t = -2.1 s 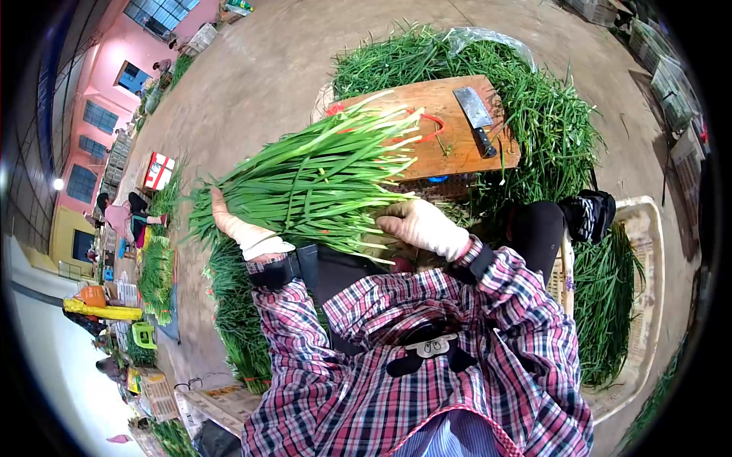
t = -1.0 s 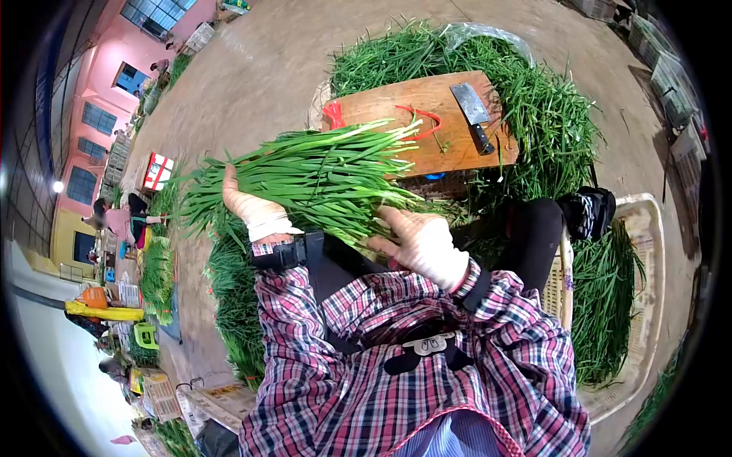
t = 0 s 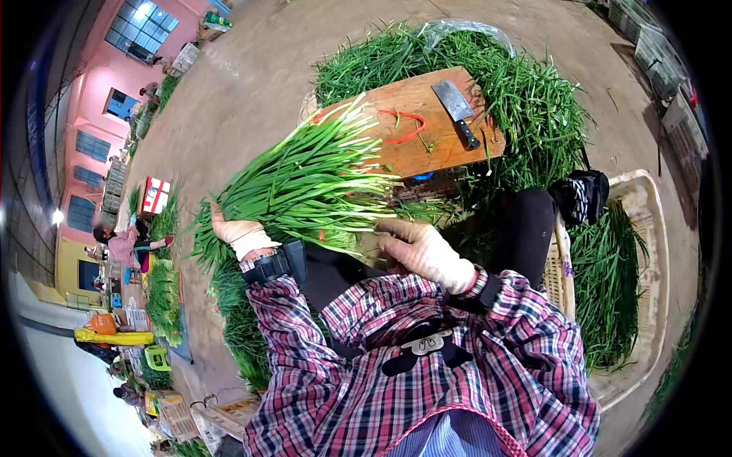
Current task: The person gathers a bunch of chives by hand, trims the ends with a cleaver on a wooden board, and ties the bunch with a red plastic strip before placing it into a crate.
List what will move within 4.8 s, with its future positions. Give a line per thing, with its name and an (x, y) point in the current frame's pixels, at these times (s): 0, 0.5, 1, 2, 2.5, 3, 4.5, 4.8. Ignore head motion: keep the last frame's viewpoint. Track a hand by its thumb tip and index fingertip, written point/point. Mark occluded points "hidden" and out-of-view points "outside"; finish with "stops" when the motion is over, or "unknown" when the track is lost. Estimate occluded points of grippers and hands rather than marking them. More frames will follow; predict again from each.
bunch of green chives: (293, 192) (300, 189) (314, 180) (310, 185) (299, 143) (429, 109) (485, 128) (501, 128)
red plastic strip: (421, 121) (421, 121) (421, 121) (421, 121) (421, 121) hidden (393, 101) (373, 66)
left hand: (209, 201)/(222, 184) (212, 198)/(229, 182) (222, 191)/(239, 178) (224, 183)/(244, 167) (265, 91)/(286, 94) (460, 70)/(456, 72) (387, 132)/(385, 129) (375, 92)/(376, 94)
right hand: (382, 244)/(378, 228) (365, 273)/(355, 245) (417, 236)/(405, 215) (438, 234)/(434, 217) (401, 209)/(400, 107) (419, 167)/(413, 102) (508, 118)/(501, 122) (523, 126)/(513, 117)

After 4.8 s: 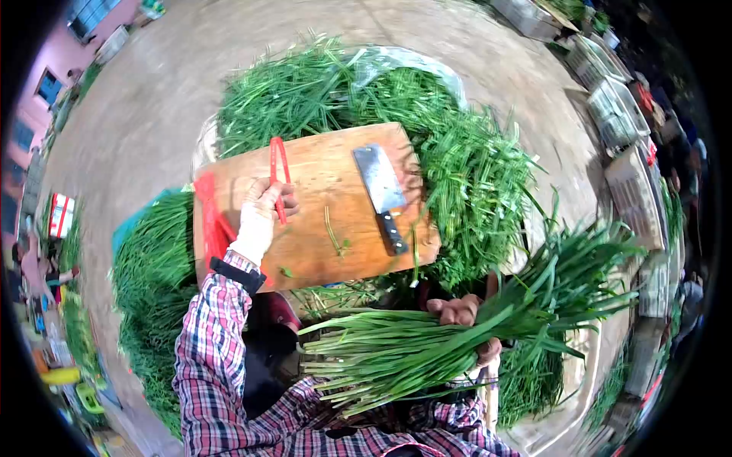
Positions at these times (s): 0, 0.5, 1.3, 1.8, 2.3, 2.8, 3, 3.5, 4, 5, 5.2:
bunch of green chives: (460, 337) (525, 346) (575, 415) (584, 404) (556, 335) (535, 327) (534, 334) (544, 356) (584, 427) (579, 443) (582, 398)
red plastic strip: (277, 142) (397, 91) (486, 253) (190, 108) (242, 160) (300, 168) (332, 189) (405, 323) (512, 159) (484, 224) (372, 191)
black cloth with white pattern: (529, 332) (529, 332) (536, 313) (334, 190) (312, 190) (321, 192) (332, 206) (365, 362) (442, 291) (503, 303) (503, 303)
left hand: (276, 184)/(278, 183) (376, 165)/(377, 167) (524, 310)/(512, 299) (251, 156)/(256, 127) (271, 200)/(253, 180) (306, 216)/(310, 197) (331, 240)/(337, 225) (376, 343)/(387, 335) (533, 260)/(539, 244) (496, 281)/(505, 267) (319, 246)/(349, 235)
right hand: (492, 345)/(481, 318) (534, 368)/(528, 293) (605, 406)/(614, 370) (596, 367)/(598, 322) (581, 307)/(574, 259) (587, 305)/(582, 260) (591, 311)/(589, 268) (612, 345)/(620, 305) (610, 448)/(636, 414) unknown

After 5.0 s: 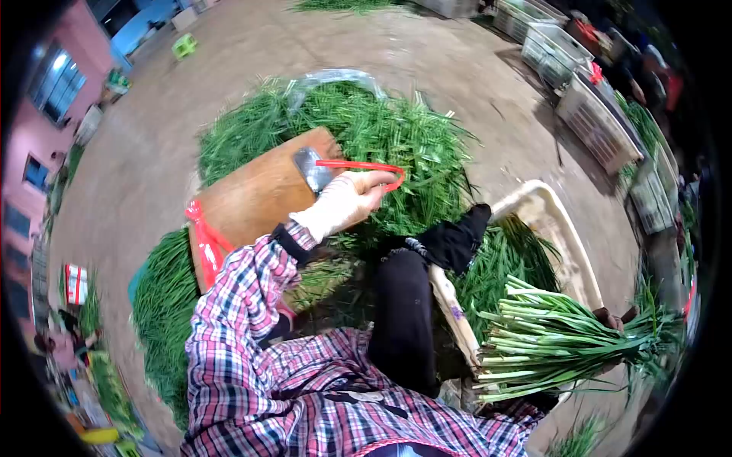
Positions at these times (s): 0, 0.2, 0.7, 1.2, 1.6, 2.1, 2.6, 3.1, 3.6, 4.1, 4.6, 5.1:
bunch of green chives: (578, 343) (535, 280) (278, 212) (266, 203) (281, 201) (273, 202) stops
red plastic strip: (383, 168) (310, 174) (289, 208) (297, 201) (304, 195) (312, 188) stops
left hand: (382, 193)/(393, 185) (279, 216)/(297, 204) (255, 234)/(254, 233) (259, 245)/(255, 247) (262, 245)/(260, 246) (253, 248)/(256, 246) (254, 243)/(253, 237) (253, 240)/(254, 239) (252, 242)/(252, 238) (254, 243)/(253, 238) (238, 231)/(235, 224) (244, 226)/(242, 219)
right hand: (619, 348)/(634, 302) (588, 275)/(589, 222) (245, 185)/(241, 174) (241, 192)/(246, 193) (252, 186)/(258, 185) (257, 172)/(259, 161) (295, 227)/(299, 215) (303, 202)/(306, 207) (299, 201)/(302, 204) (306, 233)/(312, 234) (304, 226)/(316, 227) (311, 223)/(317, 224)

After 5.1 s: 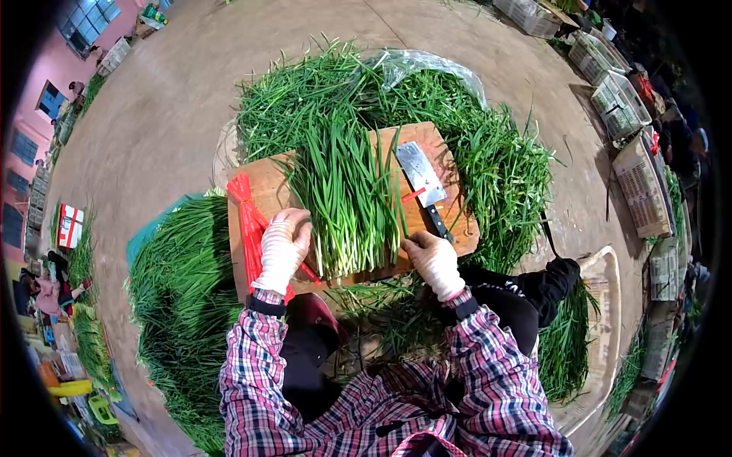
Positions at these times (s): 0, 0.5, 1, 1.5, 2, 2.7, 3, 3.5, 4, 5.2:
left hand: (308, 226)/(306, 215) (304, 229)/(297, 232) (347, 217)/(338, 219) (339, 221)/(332, 219) (326, 200)/(328, 187) (334, 238)/(324, 241) (299, 242)/(294, 230) (383, 238)/(387, 224) (381, 241)/(372, 230) (374, 222)/(370, 214)
right hand: (405, 242)/(410, 244) (403, 277)/(408, 261) (374, 234)/(383, 219) (389, 234)/(387, 225) (399, 244)/(396, 235) (394, 239)/(399, 226) (413, 206)/(409, 201) (396, 194)/(393, 193) (385, 195)/(382, 189) (436, 228)/(425, 222)

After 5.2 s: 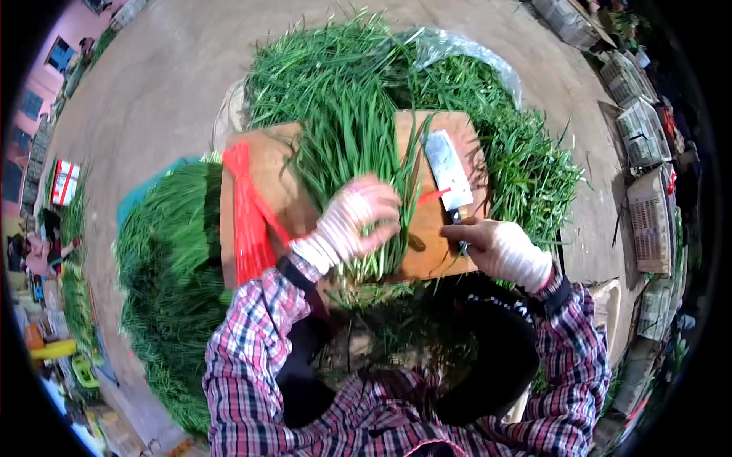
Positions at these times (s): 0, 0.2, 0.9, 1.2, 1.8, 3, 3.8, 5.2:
left hand: (394, 229)/(392, 218) (300, 208)/(303, 200) (307, 245)/(298, 231) (303, 237)/(297, 236) (301, 220)/(306, 211) (296, 220)/(299, 219) (284, 208)/(274, 187) (572, 337)/(567, 331)
right hand: (466, 246)/(454, 237) (477, 296)/(483, 288) (395, 364)/(391, 345) (396, 367)/(392, 349) (464, 426)/(465, 409) (425, 187)/(423, 192) (482, 276)/(484, 228) (563, 321)/(585, 316)

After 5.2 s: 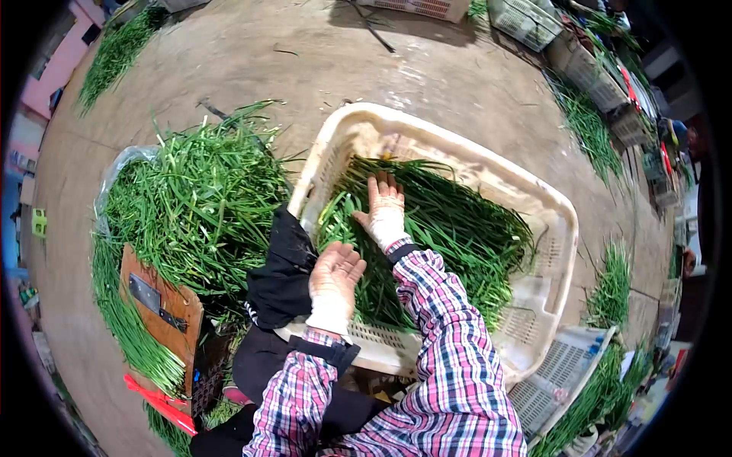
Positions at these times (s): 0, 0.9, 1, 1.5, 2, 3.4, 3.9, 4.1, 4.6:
bunch of green chives: (417, 189) (374, 181) (371, 183) (381, 217) (374, 249) (366, 344) (263, 352) (244, 396) outside
left hand: (332, 250)/(336, 242) (339, 238)/(343, 230) (336, 238)/(339, 229) (404, 258)/(356, 228) (360, 252)/(351, 243) (343, 324)/(334, 295) (117, 330)/(124, 313) (106, 367)/(105, 345) outside/(110, 437)
right hand: (356, 213)/(373, 174) (376, 197)/(397, 167) (376, 200)/(397, 178) (396, 256)/(410, 221) (376, 298)/(381, 264) (360, 308)/(350, 296) (429, 305)/(433, 300) (460, 302)/(458, 294) (279, 451)/(239, 397)

